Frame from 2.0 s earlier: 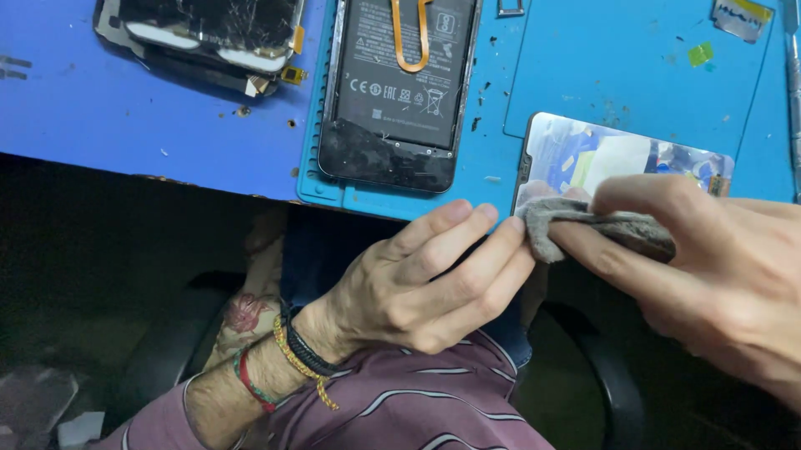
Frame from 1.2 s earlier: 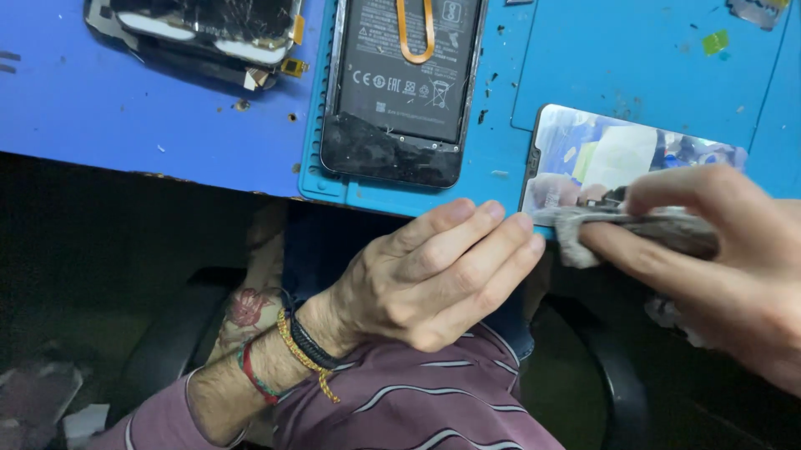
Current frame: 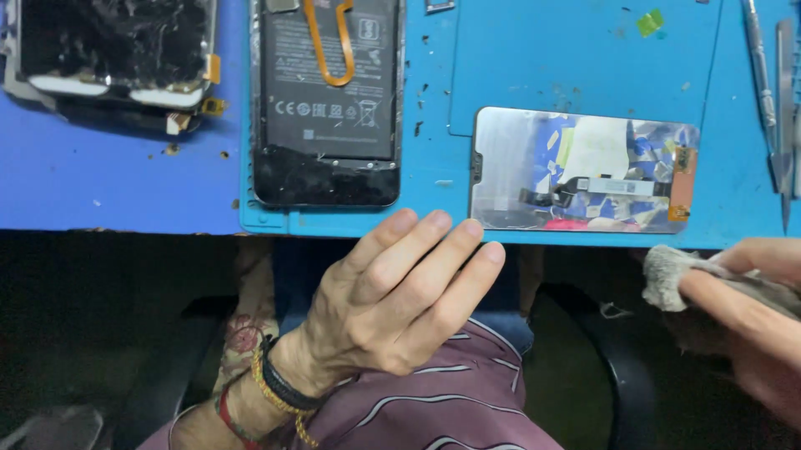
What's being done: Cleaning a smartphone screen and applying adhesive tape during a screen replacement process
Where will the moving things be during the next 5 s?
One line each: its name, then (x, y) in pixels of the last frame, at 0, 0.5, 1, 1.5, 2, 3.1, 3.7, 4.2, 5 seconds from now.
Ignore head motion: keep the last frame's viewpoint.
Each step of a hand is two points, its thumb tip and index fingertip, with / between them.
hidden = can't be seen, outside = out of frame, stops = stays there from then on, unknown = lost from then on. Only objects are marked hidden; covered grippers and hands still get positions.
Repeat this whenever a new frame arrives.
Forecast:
gray cleaning cloth: (695, 278) (625, 276) (623, 236) (621, 196) (582, 195) (621, 234) (665, 231) (669, 224) (636, 273)
silver-backed phone screen with flex cable: (583, 171) (585, 167) (596, 160) (583, 165) (586, 169) (582, 171) (586, 172) (587, 169) (613, 169)
left hand: (475, 274)/(498, 253) (699, 372)/(654, 184) (706, 277)/(754, 143) (564, 276)/(569, 256) (547, 281)/(558, 263) (552, 266)/(550, 263) (555, 263)/(554, 267) (554, 259)/(551, 267) (568, 298)/(576, 278)
right hand: (691, 288)/(682, 285) (630, 313)/(617, 278) (625, 250)/(659, 300) (628, 250)/(616, 192) (608, 253)/(584, 192) (656, 284)/(618, 220) (692, 271)/(661, 217) (708, 268)/(673, 217) (659, 283)/(650, 247)

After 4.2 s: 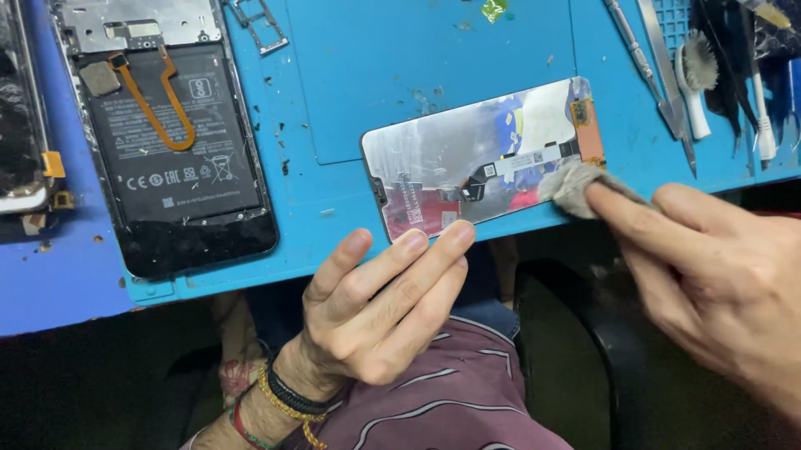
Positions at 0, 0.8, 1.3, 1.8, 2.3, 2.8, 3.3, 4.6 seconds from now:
gray cleaning cloth: (586, 193) (558, 251) (659, 233) (640, 243) (666, 239) (654, 247) (563, 224) (551, 218)
silver-backed phone screen with flex cable: (483, 160) (493, 159) (519, 156) (518, 162) (601, 171) (513, 230) (495, 273) (480, 269)
left hand: (459, 260)/(465, 266) (463, 300)/(477, 276) (467, 252)/(415, 91) (460, 276)/(418, 116) (532, 250)/(532, 93) (431, 226)/(437, 137) (452, 340)/(434, 296) (446, 199)/(473, 155)
right hand: (631, 229)/(587, 186) (582, 256)/(563, 223) (650, 215)/(646, 198) (617, 247)/(651, 210) (641, 240)/(674, 207) (613, 254)/(664, 200) (530, 269)/(566, 172) (524, 267)/(557, 170)

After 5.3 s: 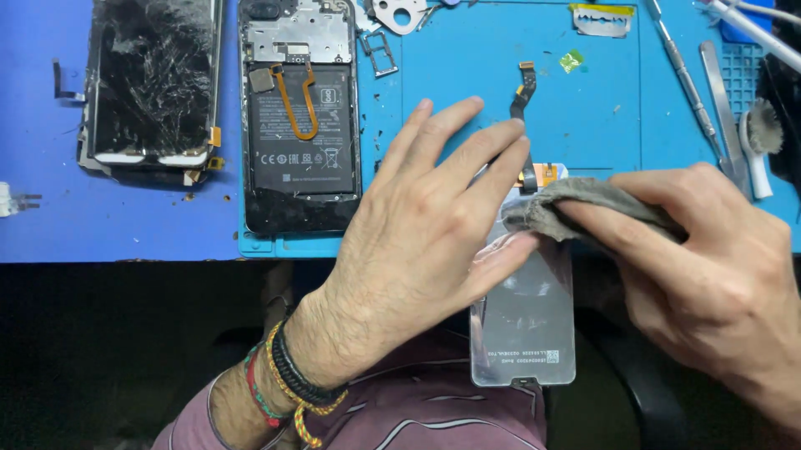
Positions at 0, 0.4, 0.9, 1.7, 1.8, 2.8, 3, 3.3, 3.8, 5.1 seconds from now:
gray cleaning cloth: (588, 207) (578, 208) (568, 213) (639, 204) (597, 208) (571, 201) (552, 197) (558, 197) (555, 182) (558, 192)
silver-backed phone screen with flex cable: (522, 278) (517, 268) (513, 259) (510, 269) stops
left hand: (527, 241)/(521, 149) (539, 227)/(516, 140) (535, 258)/(501, 177) (535, 289)/(509, 187) (531, 283)/(506, 201) (530, 277)/(506, 190) (532, 277)/(505, 191) (528, 266)/(509, 188) (527, 265)/(510, 186) (525, 265)/(515, 186)
right hand: (628, 216)/(568, 199) (563, 226)/(540, 186) (547, 228)/(538, 170) (663, 204)/(628, 159) (641, 221)/(572, 190) (580, 209)/(540, 177) (568, 202)/(523, 164) (564, 202)/(524, 172) (566, 193)/(521, 153) (567, 202)/(527, 154)

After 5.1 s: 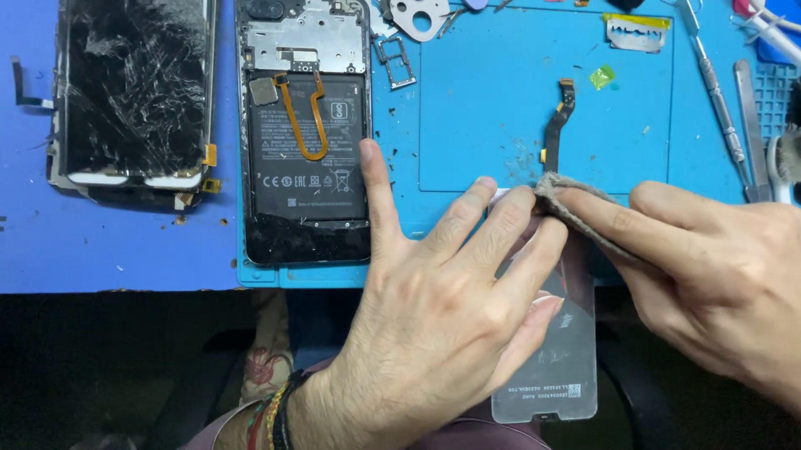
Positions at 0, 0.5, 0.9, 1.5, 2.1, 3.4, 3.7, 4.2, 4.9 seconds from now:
gray cleaning cloth: (588, 219) (564, 185) (564, 186) (561, 184) (564, 182) (570, 139) (572, 142) (631, 103) (690, 246)
silver-backed phone screen with flex cable: (543, 305) (541, 308) (543, 307) (561, 314) (572, 319) (581, 326) (582, 326) (585, 330) (579, 321)
left hand: (554, 300)/(551, 219) (561, 289)/(542, 203) (563, 285)/(545, 200) (572, 291)/(556, 201) (582, 304)/(572, 202) (581, 302)/(578, 211) (584, 303)/(579, 209) (605, 272)/(578, 241) (617, 251)/(567, 235)
right hand: (597, 229)/(556, 177) (590, 225)/(543, 153) (597, 231)/(546, 158) (580, 221)/(546, 144) (587, 227)/(545, 152) (559, 224)/(560, 130) (575, 223)/(567, 126) (666, 177)/(649, 83) (665, 114)/(669, 115)

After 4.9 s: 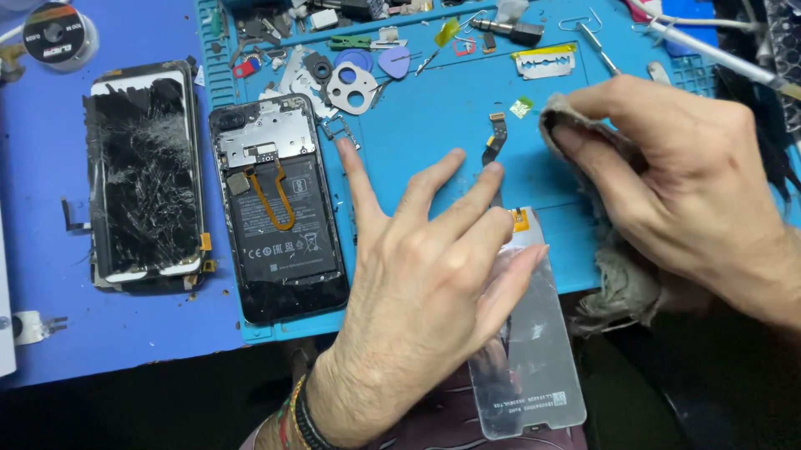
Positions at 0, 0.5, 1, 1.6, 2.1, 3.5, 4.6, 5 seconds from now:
gray cleaning cloth: (616, 238) (683, 172) (683, 191) (712, 185) (559, 161) (553, 151) (547, 174) (549, 172)
silver-backed phone screen with flex cable: (518, 323) (512, 320) (513, 334) (515, 327) (508, 307) (511, 296) (510, 306) (510, 307)
left hand: (541, 254)/(496, 248) (537, 249)/(501, 241) (539, 260)/(498, 249) (542, 258)/(506, 241) (541, 249)/(498, 230) (540, 266)/(501, 225) (543, 272)/(506, 225) (546, 271)/(507, 227)
right hand: (563, 126)/(568, 126) (762, 2)/(714, 60) (674, 133)/(679, 96) (777, 66)/(675, 141) (559, 130)/(509, 123) (556, 133)/(507, 130) (553, 142)/(506, 141) (560, 145)/(508, 142)

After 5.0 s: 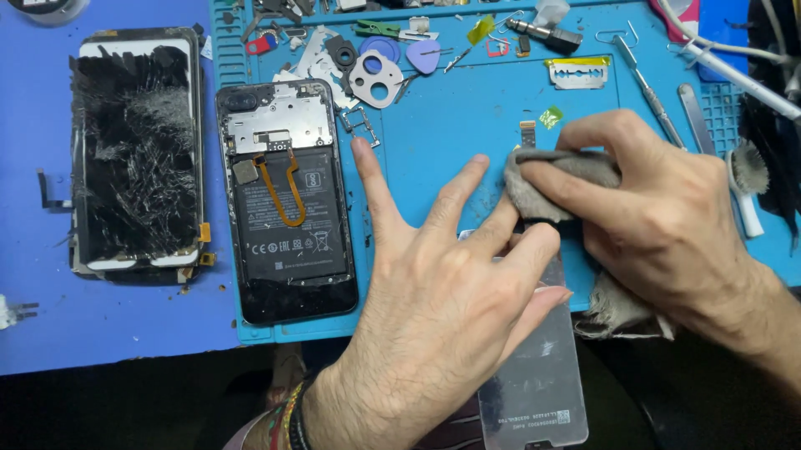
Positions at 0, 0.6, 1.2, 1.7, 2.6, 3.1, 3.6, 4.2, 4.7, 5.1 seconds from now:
gray cleaning cloth: (569, 198) (569, 199) (576, 198) (649, 205) (577, 173) (664, 201) outside outside stops
silver-backed phone screen with flex cable: (526, 337) (525, 339) (529, 340) (537, 340) (532, 333) (531, 340) (525, 355) (535, 343) (539, 353) (528, 349)
left hand: (562, 301)/(531, 255) (562, 304)/(533, 254) (564, 304)/(535, 254) (567, 303)/(540, 250) (564, 300)/(533, 251) (569, 288)/(529, 246) (548, 286)/(541, 202) (562, 299)/(567, 241) (578, 379)/(597, 274) outside/(553, 284)
right hand: (582, 170)/(530, 162) (583, 169)/(535, 162) (579, 175)/(533, 163) (665, 182)/(591, 161) (588, 161)/(535, 149) (680, 174)/(641, 135) (756, 126)/(744, 117) (561, 348)/(550, 359) (558, 346)/(544, 356) (551, 352)/(541, 366)

